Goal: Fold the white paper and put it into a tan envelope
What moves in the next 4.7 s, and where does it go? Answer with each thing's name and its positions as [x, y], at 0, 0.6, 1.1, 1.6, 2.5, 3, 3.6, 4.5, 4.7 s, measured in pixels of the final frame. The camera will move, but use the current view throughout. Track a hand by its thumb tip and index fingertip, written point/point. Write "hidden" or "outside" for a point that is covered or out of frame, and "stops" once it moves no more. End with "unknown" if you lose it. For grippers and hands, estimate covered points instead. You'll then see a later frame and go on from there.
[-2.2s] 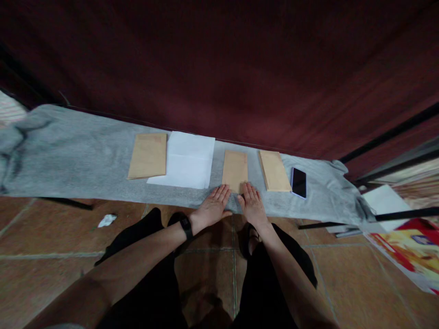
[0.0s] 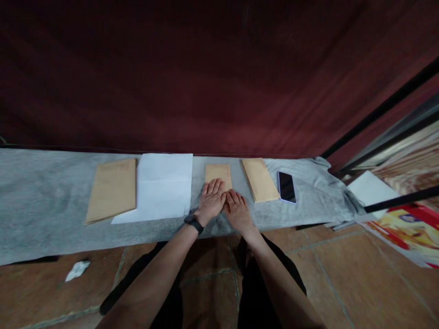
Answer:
tan envelope: [219, 180] [220, 186] [220, 186] [222, 177] [248, 166] [263, 177] [262, 177] [260, 178] [258, 179]
left hand: [224, 195]/[225, 184] [223, 189]/[222, 179] [223, 190]/[221, 179] [213, 184]/[204, 173] [228, 193]/[224, 189] [225, 196]/[222, 192] [221, 198]/[221, 195] [212, 201]/[216, 197] [196, 200]/[193, 187]
right hand: [226, 205]/[226, 194] [232, 203]/[232, 198] [230, 201]/[230, 196] [235, 194]/[239, 189] [254, 187]/[258, 192] [271, 193]/[277, 194] [272, 194]/[279, 188] [270, 196]/[272, 191] [269, 192]/[270, 188]

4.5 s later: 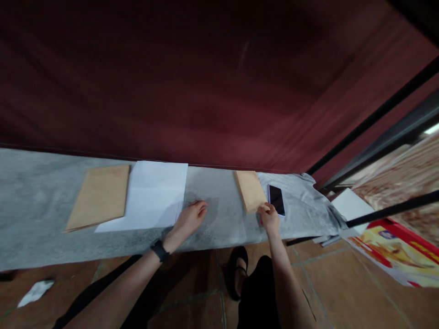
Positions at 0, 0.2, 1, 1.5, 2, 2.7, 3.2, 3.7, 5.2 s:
white paper sheet: [156, 194] [156, 194] [155, 193] [162, 197] [208, 196] [200, 214] [205, 202] [203, 202] [206, 206]
left hand: [205, 211]/[209, 207] [188, 210]/[186, 196] [173, 213]/[168, 201] [183, 221]/[190, 210] [193, 230]/[199, 228] [196, 211]/[194, 198] [188, 201]/[186, 198] [185, 201]/[185, 187] [199, 232]/[195, 212]
right hand: [261, 208]/[263, 203] [260, 204]/[261, 200] [215, 211]/[211, 208] [210, 208]/[208, 204] [225, 203]/[228, 199] [217, 203]/[220, 198] [229, 196]/[235, 188] [199, 221]/[202, 206] [222, 222]/[225, 207]

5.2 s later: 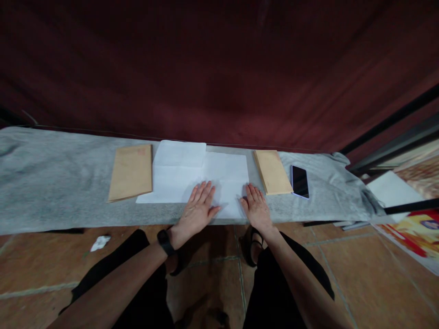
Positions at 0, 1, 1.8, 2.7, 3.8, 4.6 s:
white paper sheet: [225, 185] [225, 183] [256, 159] [233, 175] [228, 176] [230, 177]
left hand: [219, 208]/[215, 190] [213, 209]/[223, 202] [202, 175]/[193, 156] [204, 181]/[201, 184] [217, 198]/[211, 195] [230, 206]/[228, 187]
right hand: [241, 200]/[244, 187] [237, 218]/[233, 197] [275, 180]/[273, 174] [263, 170]/[266, 163] [245, 183]/[246, 170] [226, 204]/[222, 191]

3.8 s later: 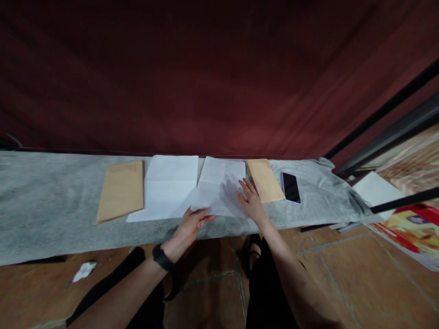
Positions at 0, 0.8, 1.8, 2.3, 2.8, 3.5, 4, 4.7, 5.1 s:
left hand: [211, 211]/[205, 208] [225, 218]/[222, 199] [208, 214]/[210, 216] [205, 205]/[204, 207] [203, 190]/[199, 197] [202, 189]/[199, 183] [203, 190]/[204, 185] [220, 197]/[222, 185] [219, 197]/[213, 184]
right hand: [239, 193]/[239, 180] [222, 216]/[216, 203] [247, 221]/[237, 207] [250, 202]/[248, 206] [245, 192]/[247, 196] [243, 192]/[247, 183] [235, 193]/[235, 183] [221, 193]/[221, 184] [228, 196]/[232, 185]

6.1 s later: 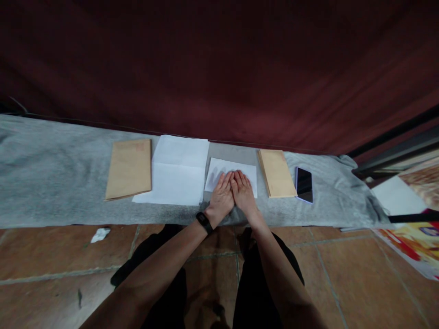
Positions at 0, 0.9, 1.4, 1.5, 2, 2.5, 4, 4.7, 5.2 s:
left hand: [235, 192]/[238, 179] [234, 191]/[236, 178] [229, 182]/[230, 170] [230, 181]/[230, 170] [228, 178]/[224, 167] [230, 175]/[230, 164] [228, 181]/[225, 168] [229, 173]/[226, 161] [230, 178]/[227, 165]
right hand: [233, 183]/[233, 173] [236, 183]/[233, 176] [233, 175]/[234, 166] [233, 176]/[235, 166] [244, 178]/[250, 169] [235, 176]/[237, 167] [241, 177]/[246, 168] [239, 178]/[243, 168] [242, 178]/[247, 169]

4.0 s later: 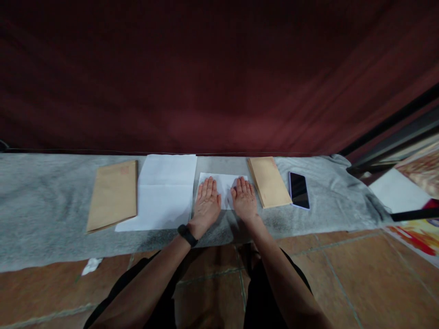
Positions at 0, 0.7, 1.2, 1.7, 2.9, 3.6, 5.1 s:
left hand: [218, 196]/[215, 182] [219, 187]/[215, 175] [220, 192]/[217, 178] [222, 207]/[221, 192] [218, 215]/[219, 199] [216, 212]/[213, 195] [225, 193]/[226, 180]
right hand: [232, 190]/[236, 179] [230, 191]/[234, 180] [233, 191]/[238, 180] [226, 203]/[229, 190] [224, 215]/[227, 199] [236, 210]/[243, 195] [226, 192]/[228, 182]

